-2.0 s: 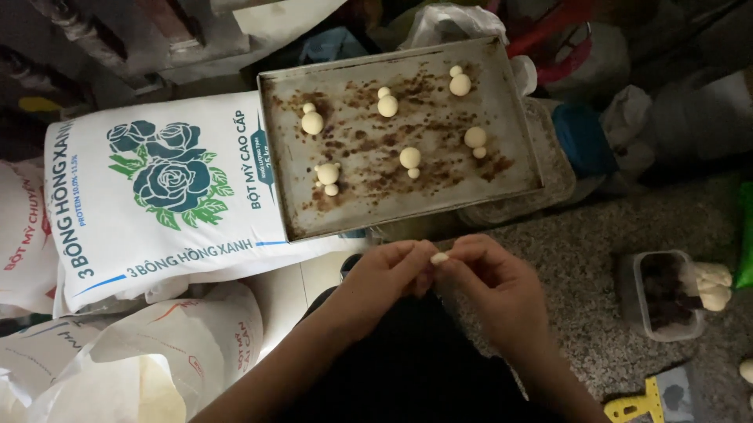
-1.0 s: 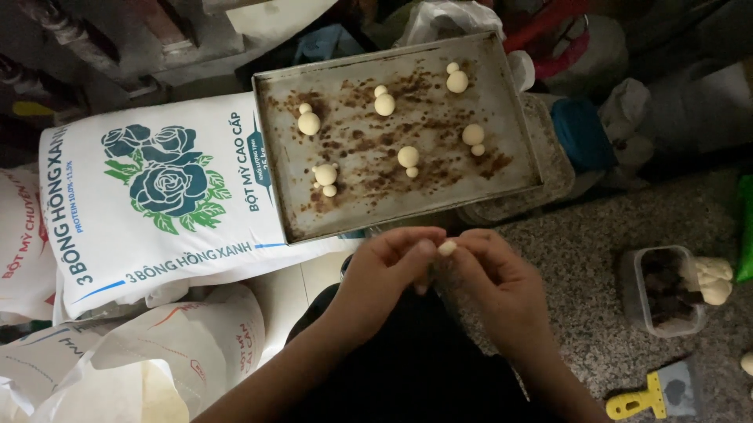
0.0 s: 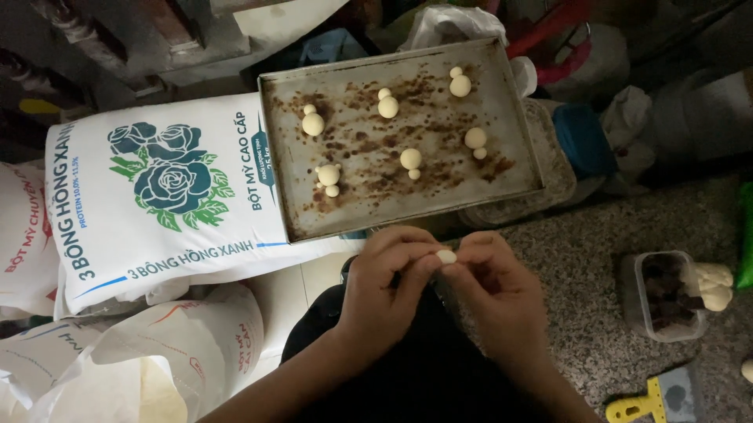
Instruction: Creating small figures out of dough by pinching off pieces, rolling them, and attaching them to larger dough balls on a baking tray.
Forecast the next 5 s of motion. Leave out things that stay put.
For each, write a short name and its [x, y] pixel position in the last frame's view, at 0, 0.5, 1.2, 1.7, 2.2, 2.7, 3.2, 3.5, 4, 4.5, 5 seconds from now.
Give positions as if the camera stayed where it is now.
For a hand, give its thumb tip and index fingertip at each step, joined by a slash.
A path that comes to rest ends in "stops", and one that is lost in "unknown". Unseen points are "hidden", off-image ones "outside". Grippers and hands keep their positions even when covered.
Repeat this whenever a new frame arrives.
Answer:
tiny dough ball: [446, 256] [439, 251] [419, 242] [444, 261] [419, 264] hidden hidden hidden hidden hidden [324, 185]
left hand: [435, 264]/[441, 258] [437, 267]/[451, 262] [420, 256]/[432, 258] [434, 267]/[449, 262] [420, 262]/[429, 267] [410, 269]/[416, 256] [347, 172]/[348, 164] [345, 171]/[343, 167] [334, 165]/[326, 165] [350, 191]/[347, 182] [370, 258]/[375, 247]
right hand: [448, 274]/[454, 269] [451, 267]/[453, 260] [437, 284]/[437, 267] [452, 268]/[447, 254] [435, 270]/[438, 252] [423, 287]/[430, 255] [437, 292]/[442, 263] [440, 287]/[443, 264] [451, 281]/[452, 262] [455, 306]/[456, 287] [618, 308]/[614, 293]

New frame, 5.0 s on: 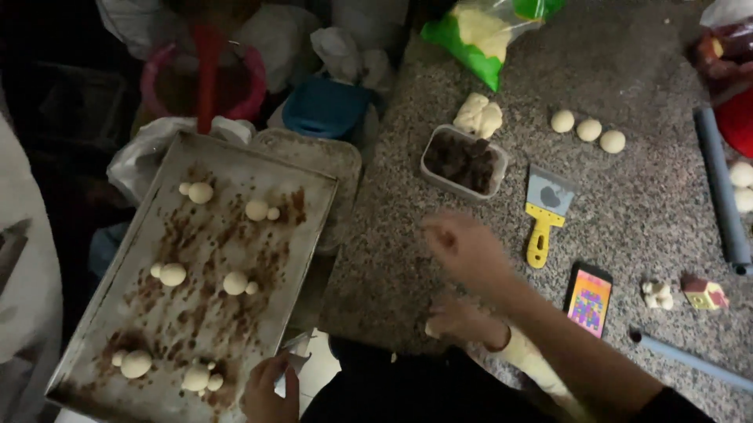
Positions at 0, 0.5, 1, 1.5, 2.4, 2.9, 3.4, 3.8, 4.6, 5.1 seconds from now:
dough scrap: [432, 330] [432, 330] [432, 330] [432, 330] [415, 295] [387, 302] hidden hidden hidden hidden
tiny dough ball: hidden hidden hidden hidden [383, 313] [334, 329] [307, 343] [296, 357] [303, 379] [310, 382]
left hand: [291, 373]/[287, 360] [359, 361]/[361, 360] [398, 358]/[388, 362] [406, 346]/[392, 349] [380, 318]/[384, 313] [335, 327]/[339, 326] [305, 352]/[311, 334] [290, 371]/[291, 346] [304, 394]/[303, 380] [297, 395]/[302, 356]
right hand: [430, 239]/[422, 229] [502, 188]/[500, 182] [485, 221]/[482, 218] [447, 268]/[444, 261] [423, 300]/[421, 293] [393, 310]/[394, 286] [318, 349]/[320, 336] [307, 364]/[309, 355] [321, 385]/[312, 380] [321, 392]/[307, 384]

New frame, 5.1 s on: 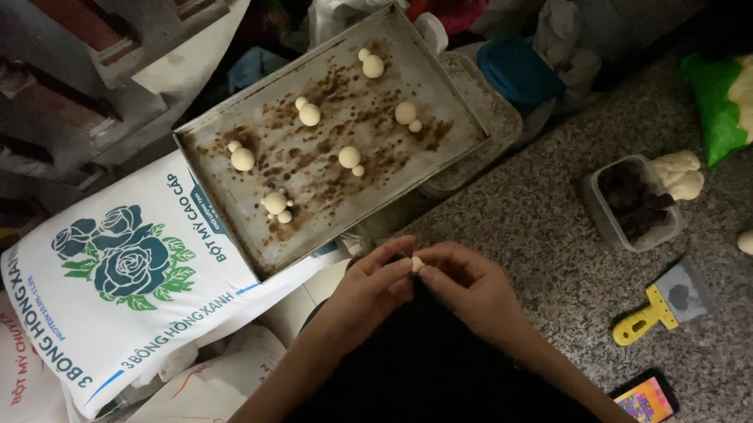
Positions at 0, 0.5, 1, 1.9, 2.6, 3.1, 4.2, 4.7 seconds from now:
left hand: [402, 266]/[414, 244] [415, 267]/[421, 254] [417, 262]/[427, 260] [411, 261]/[428, 268] [411, 262]/[422, 276] [414, 280]/[431, 276] [413, 270]/[426, 271] [407, 261]/[421, 268]
right hand: [426, 277]/[416, 264] [432, 270]/[426, 262] [433, 270]/[434, 261] [430, 268]/[427, 254] [426, 272]/[429, 265] [437, 272]/[426, 264] [427, 281]/[419, 258] [423, 273]/[418, 259]

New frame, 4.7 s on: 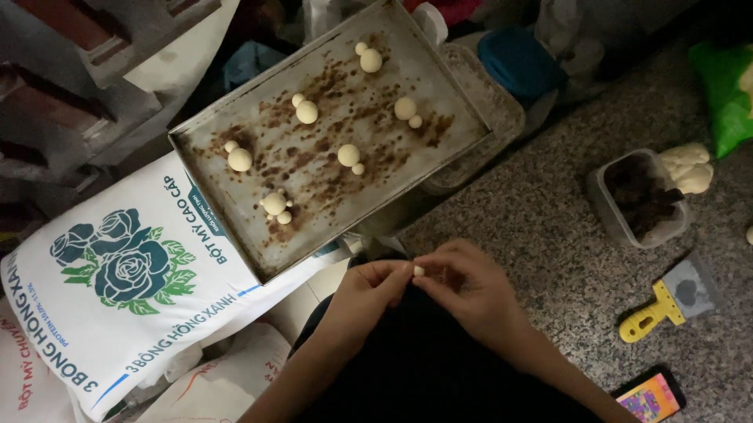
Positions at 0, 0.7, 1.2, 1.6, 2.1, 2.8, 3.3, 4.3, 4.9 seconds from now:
tiny dough ball: [419, 270] [366, 196] [347, 170] stops
left hand: [406, 269]/[420, 274] [344, 182]/[340, 183] [346, 173]/[340, 174] [348, 173]/[341, 174] [354, 201]/[353, 192] [485, 264]/[481, 257] [452, 243]/[450, 240] [430, 248]/[426, 237] [424, 251]/[423, 238]
right hand: [422, 282]/[418, 267] [448, 270]/[456, 241] [482, 264]/[485, 246] [483, 256]/[487, 240] [502, 262]/[502, 251] [478, 281]/[489, 267] [490, 267]/[492, 259] [437, 243]/[441, 238] [441, 254]/[439, 242]

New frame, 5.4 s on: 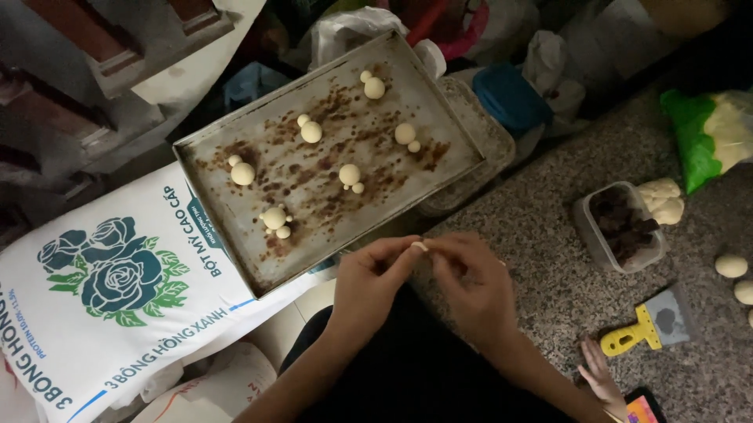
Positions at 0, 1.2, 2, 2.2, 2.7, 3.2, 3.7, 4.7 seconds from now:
left hand: [418, 257]/[416, 246] [419, 261]/[417, 249] [412, 257]/[423, 280] [412, 258]/[428, 266] [413, 261]/[418, 248] [409, 261]/[423, 267] [416, 262]/[420, 245] [408, 259]/[425, 266]
right hand: [433, 255]/[424, 244] [434, 255]/[429, 250] [429, 269]/[419, 263] [429, 270]/[429, 268] [427, 265]/[424, 252] [428, 272]/[427, 255] [434, 266]/[424, 253] [428, 268]/[430, 263]

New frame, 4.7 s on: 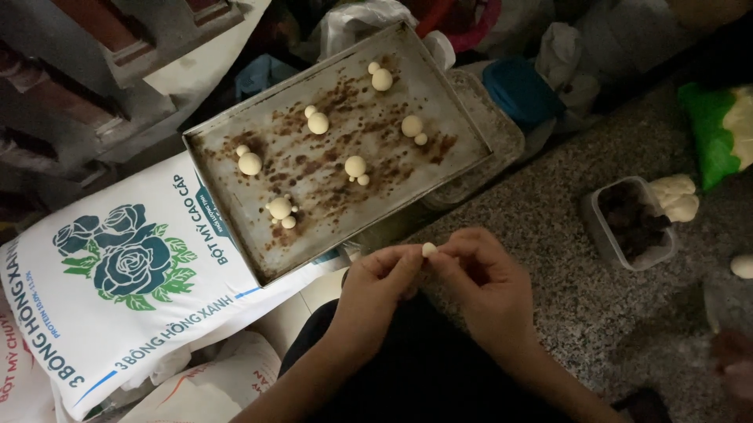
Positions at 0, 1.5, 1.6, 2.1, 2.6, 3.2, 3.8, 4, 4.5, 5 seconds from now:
tiny dough ball: [428, 249] [438, 256] [435, 257] [432, 258] hidden hidden hidden hidden hidden [353, 153]
left hand: [416, 255]/[432, 263] [425, 271]/[442, 264] [422, 267]/[436, 267] [414, 267]/[427, 271] [424, 268]/[416, 224] [331, 178]/[326, 171] [340, 162]/[340, 154] [339, 168]/[338, 160] [334, 195]/[325, 167] [389, 254]/[397, 239]
right hand: [436, 265]/[438, 260] [446, 265]/[439, 253] [445, 271]/[438, 255] [430, 272]/[427, 248] [429, 272]/[421, 247] [447, 270]/[447, 246] [461, 260]/[464, 239] [464, 255]/[468, 233] [523, 261]/[527, 258] [496, 266]/[513, 268]

